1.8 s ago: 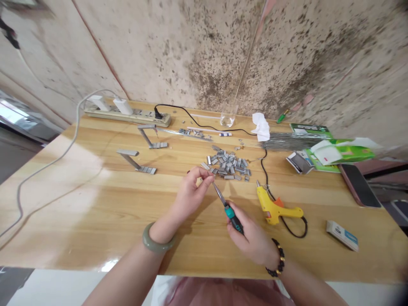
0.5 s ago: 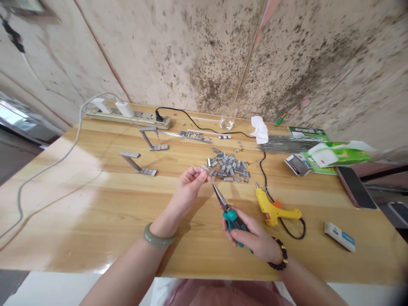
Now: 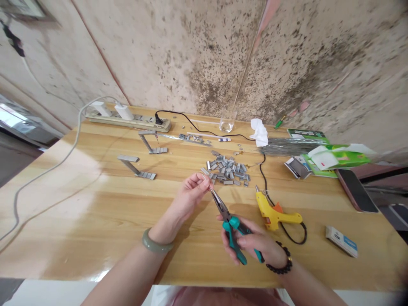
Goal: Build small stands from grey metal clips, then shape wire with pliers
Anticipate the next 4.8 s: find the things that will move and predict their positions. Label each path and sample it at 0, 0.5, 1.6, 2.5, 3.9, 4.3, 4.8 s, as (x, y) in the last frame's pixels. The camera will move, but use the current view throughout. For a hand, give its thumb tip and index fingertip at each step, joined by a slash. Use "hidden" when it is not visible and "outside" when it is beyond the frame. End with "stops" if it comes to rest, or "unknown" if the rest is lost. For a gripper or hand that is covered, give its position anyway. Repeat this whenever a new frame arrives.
right hand: (237, 243)/(221, 221) (240, 241)/(221, 221) (243, 242)/(222, 224) (245, 241)/(225, 226) (242, 235)/(224, 222) (239, 233)/(224, 220) (244, 228)/(225, 220)

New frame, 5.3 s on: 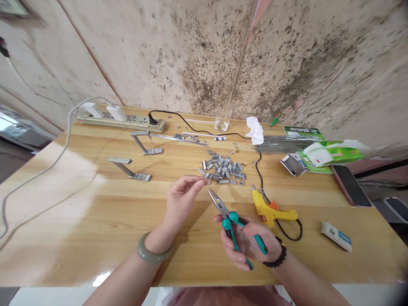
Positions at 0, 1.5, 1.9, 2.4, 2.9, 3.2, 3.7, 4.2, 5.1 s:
teal-handled needle-nose pliers: (230, 220) (228, 219) (226, 218) (226, 220) (225, 218) (226, 218) (227, 222) (227, 225) (226, 228)
right hand: (242, 230)/(218, 221) (232, 235)/(218, 218) (223, 231)/(216, 213) (224, 234)/(216, 213) (223, 232)/(218, 208) (223, 233)/(217, 212) (228, 240)/(216, 218) (227, 244)/(216, 221) (228, 248)/(215, 225)

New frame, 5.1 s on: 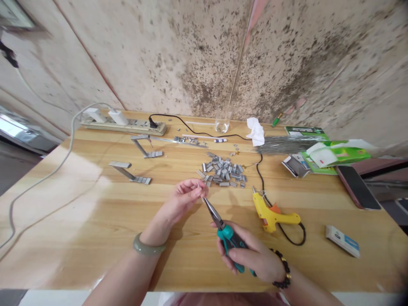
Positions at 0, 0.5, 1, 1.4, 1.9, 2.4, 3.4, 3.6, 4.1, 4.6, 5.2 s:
teal-handled needle-nose pliers: (225, 233) (224, 233) (225, 232) (225, 229) (224, 224) (228, 227) (228, 230) (226, 228) stops
left hand: (201, 191)/(204, 187) (201, 192)/(204, 187) (204, 194)/(203, 189) (204, 188)/(204, 185) (206, 188)/(205, 188) (201, 185)/(197, 183) (204, 188)/(201, 187) (206, 187)/(202, 188) (206, 187)/(201, 188) (205, 186)/(201, 187) (200, 181)/(201, 185)
right hand: (227, 254)/(214, 229) (225, 255)/(212, 230) (225, 252)/(214, 228) (222, 246)/(213, 223) (224, 239)/(217, 213) (237, 245)/(216, 225) (235, 247)/(214, 226) (230, 246)/(214, 226) (223, 244)/(213, 223) (224, 240)/(217, 214) (224, 241)/(216, 215)

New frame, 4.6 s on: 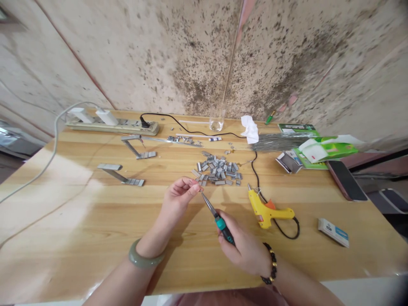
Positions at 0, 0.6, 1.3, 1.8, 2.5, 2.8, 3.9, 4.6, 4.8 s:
short piece of thin wire: (200, 189) (197, 187) (192, 181) (198, 187) (197, 187) (196, 186) (195, 186) (198, 189) (199, 190)
right hand: (221, 238)/(213, 213) (221, 239)/(212, 214) (220, 244)/(210, 220) (225, 247)/(211, 223) (223, 247)/(211, 226) (222, 245)/(211, 224) (229, 248)/(211, 226) (231, 248)/(212, 228) (233, 247)/(212, 228)

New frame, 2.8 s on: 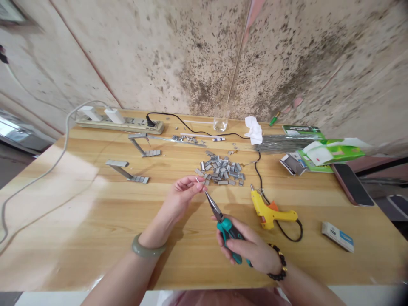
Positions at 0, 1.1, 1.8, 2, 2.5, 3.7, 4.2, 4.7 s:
right hand: (225, 243)/(214, 223) (232, 246)/(214, 225) (234, 247)/(215, 226) (235, 246)/(215, 226) (232, 246)/(214, 225) (222, 235)/(213, 217) (222, 239)/(213, 220) (229, 242)/(214, 223)

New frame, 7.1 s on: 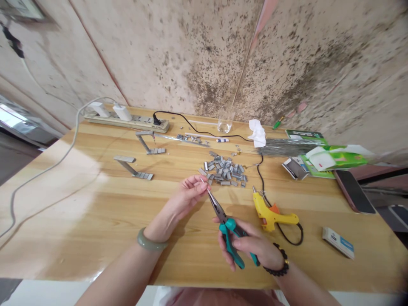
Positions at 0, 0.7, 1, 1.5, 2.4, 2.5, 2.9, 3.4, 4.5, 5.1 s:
teal-handled needle-nose pliers: (227, 226) (227, 222) (227, 221) (226, 219) (227, 217) (227, 218) (228, 225) (229, 225) (227, 220) (227, 221)
left hand: (207, 185)/(206, 181) (210, 185)/(209, 181) (211, 186)/(210, 180) (211, 185)/(208, 181) (207, 180)/(206, 173) (205, 179)/(204, 172) (204, 182)/(205, 174) (206, 187)/(207, 178) stops
right hand: (232, 244)/(216, 223) (225, 238)/(216, 221) (225, 237)/(215, 220) (226, 234)/(218, 213) (229, 228)/(224, 200) (228, 230)/(223, 202) (230, 245)/(217, 222) (231, 244)/(217, 223) (227, 235)/(219, 208) (227, 236)/(221, 207)

